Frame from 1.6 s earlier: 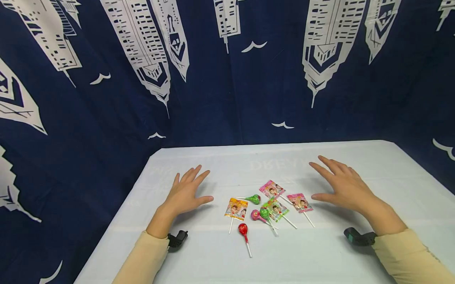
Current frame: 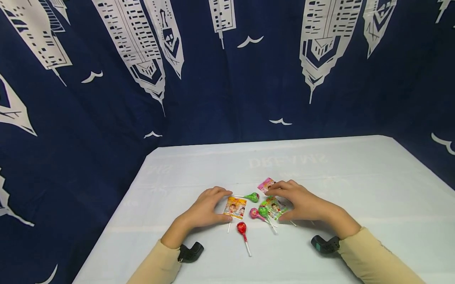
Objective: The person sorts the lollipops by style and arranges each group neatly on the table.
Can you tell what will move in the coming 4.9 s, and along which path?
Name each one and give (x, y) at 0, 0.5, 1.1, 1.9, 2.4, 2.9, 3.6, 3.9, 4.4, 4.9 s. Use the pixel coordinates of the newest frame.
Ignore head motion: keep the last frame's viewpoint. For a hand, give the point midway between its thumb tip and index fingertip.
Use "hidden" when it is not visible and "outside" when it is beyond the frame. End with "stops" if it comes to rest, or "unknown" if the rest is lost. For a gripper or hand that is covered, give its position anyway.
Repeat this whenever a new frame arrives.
orange flat packet lollipop: (235, 207) (236, 208) (236, 208) (235, 208) (232, 207) (236, 208) (235, 208) (233, 206) (225, 191) (222, 179)
left hand: (238, 206) (239, 207) (237, 207) (235, 208) (232, 206) (234, 206) (238, 208) (235, 206) (227, 192) (224, 180)

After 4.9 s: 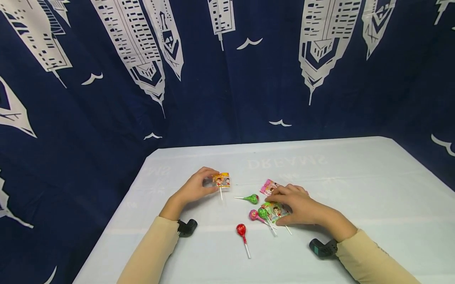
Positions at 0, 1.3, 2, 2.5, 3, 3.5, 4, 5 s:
green flat packet lollipop: (274, 211) (275, 211) (275, 210) (275, 210) (274, 210) (274, 211) (274, 210) (274, 200)
left hand: (224, 181) (227, 175) (226, 172) stops
right hand: (275, 213) (275, 213) (275, 213) (274, 213) (275, 214) (274, 214) (274, 213) (274, 203)

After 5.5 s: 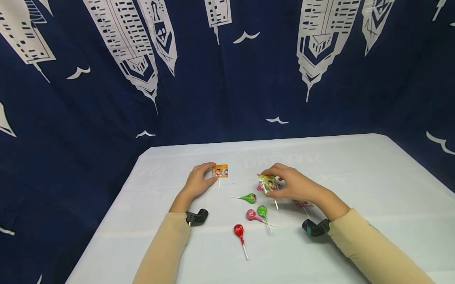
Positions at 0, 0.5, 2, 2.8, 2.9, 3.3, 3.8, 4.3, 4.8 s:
green flat packet lollipop: (269, 184) (254, 171) (236, 171) stops
right hand: (268, 185) (255, 172) (238, 172) (236, 170) (236, 171) (237, 171) (240, 167) (243, 165) (247, 167)

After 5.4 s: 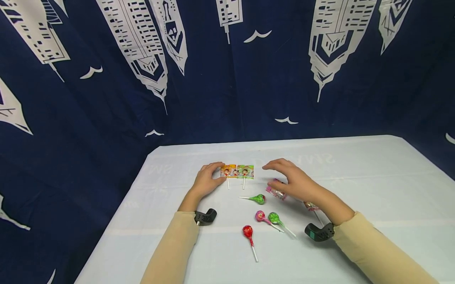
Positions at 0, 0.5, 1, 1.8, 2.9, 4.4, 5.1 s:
pink flat packet lollipop: (277, 190) (277, 190) (277, 190) (279, 189) (278, 189) (273, 176) (265, 171)
right hand: (271, 177) (284, 182) (285, 188) (282, 188) (281, 191) (276, 176) (268, 171)

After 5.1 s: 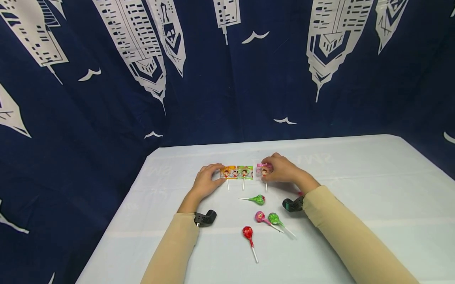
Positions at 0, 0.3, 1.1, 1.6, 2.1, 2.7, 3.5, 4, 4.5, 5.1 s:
right hand: (267, 171) (265, 172) (264, 173) (264, 172) (265, 168) (268, 166) (281, 175) (304, 189) (315, 197) (314, 201)

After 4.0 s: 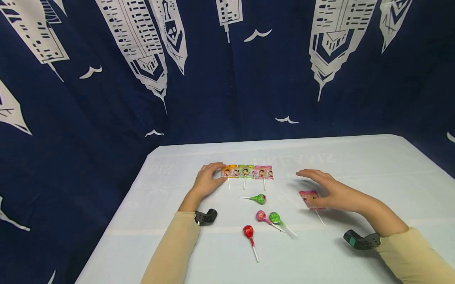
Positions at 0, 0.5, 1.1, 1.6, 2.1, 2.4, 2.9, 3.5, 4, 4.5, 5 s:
pink flat packet lollipop: (311, 200) (311, 200) (311, 200) (314, 202) (314, 201) (312, 201) (311, 198) (306, 188) (294, 177) (288, 171) (283, 172)
right hand: (305, 188) (317, 197) (316, 201) (316, 203) (315, 202) (314, 201) (312, 198) (309, 188) (297, 177) (289, 172) (285, 172)

